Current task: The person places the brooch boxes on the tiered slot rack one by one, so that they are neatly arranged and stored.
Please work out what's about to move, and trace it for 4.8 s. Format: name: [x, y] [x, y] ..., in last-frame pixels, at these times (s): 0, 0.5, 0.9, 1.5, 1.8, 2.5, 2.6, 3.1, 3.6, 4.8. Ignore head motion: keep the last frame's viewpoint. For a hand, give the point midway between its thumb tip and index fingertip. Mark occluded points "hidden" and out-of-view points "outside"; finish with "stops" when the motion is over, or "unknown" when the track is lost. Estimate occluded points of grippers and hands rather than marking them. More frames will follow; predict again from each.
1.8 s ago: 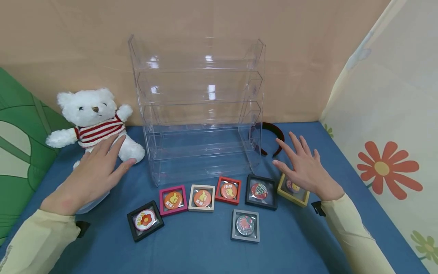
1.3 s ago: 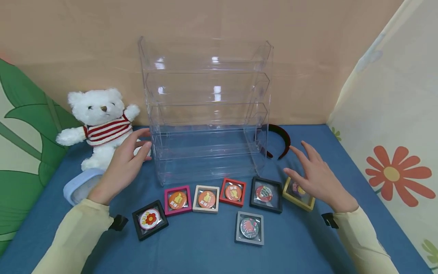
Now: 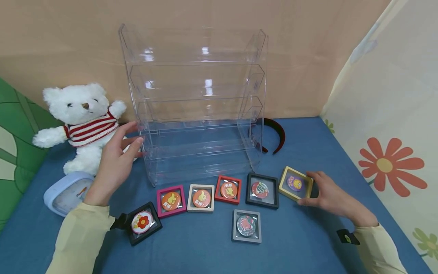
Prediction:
yellow brooch box with purple badge: [296, 185] [297, 185] [298, 185] [299, 186] [300, 187] [303, 186] [303, 185] [300, 178] [283, 176] [240, 158]
right hand: [299, 188] [300, 190] [302, 190] [305, 189] [308, 185] [314, 181] [314, 180] [313, 176] [297, 172] [255, 154]

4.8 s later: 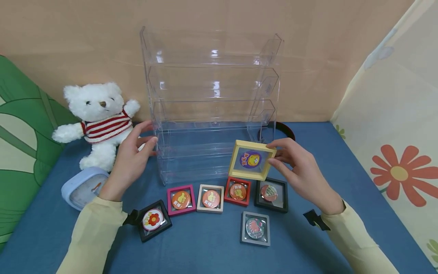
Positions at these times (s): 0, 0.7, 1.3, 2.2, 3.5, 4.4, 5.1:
yellow brooch box with purple badge: [252, 160] [233, 143] [216, 126] [201, 104] [176, 109] stops
right hand: [266, 156] [245, 139] [228, 122] [212, 98] [186, 102] [185, 106] [195, 107]

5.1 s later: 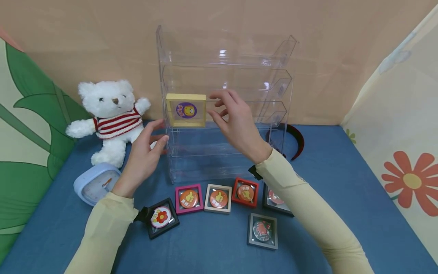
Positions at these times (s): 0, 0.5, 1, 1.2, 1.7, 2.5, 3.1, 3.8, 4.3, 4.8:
right hand: [206, 107] [216, 121] [228, 133] [235, 139] [247, 153] [267, 177] [283, 191] [290, 196] stops

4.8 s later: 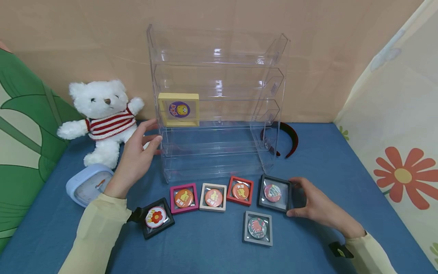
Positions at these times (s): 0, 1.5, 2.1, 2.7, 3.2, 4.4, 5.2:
black brooch box with red and green badge: [274, 193] [277, 197] [278, 197] [278, 188] [267, 173] [242, 126] [230, 106]
right hand: [284, 195] [289, 192] [290, 191] [290, 182] [281, 167] [259, 121] [245, 100]

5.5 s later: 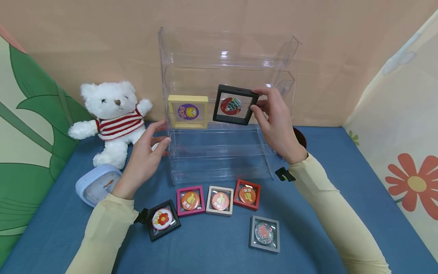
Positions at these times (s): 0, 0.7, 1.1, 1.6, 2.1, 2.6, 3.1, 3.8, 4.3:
black brooch box with red and green badge: [235, 105] [227, 106] [226, 109] stops
right hand: [249, 100] [240, 99] [238, 101] [238, 104] [239, 107] [249, 113] [251, 144] [258, 187] [266, 204]

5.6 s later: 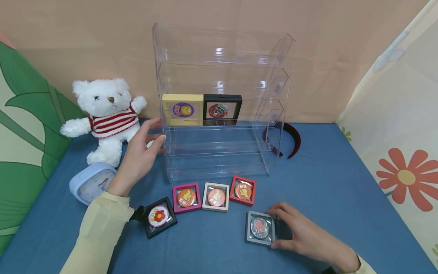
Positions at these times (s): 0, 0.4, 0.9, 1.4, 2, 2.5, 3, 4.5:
gray brooch box: [260, 228] [261, 228] [261, 230] [262, 233] [260, 213] [241, 161] [215, 143] [187, 138]
right hand: [263, 229] [263, 229] [262, 230] [266, 231] [267, 210] [250, 162] [224, 142] [194, 136]

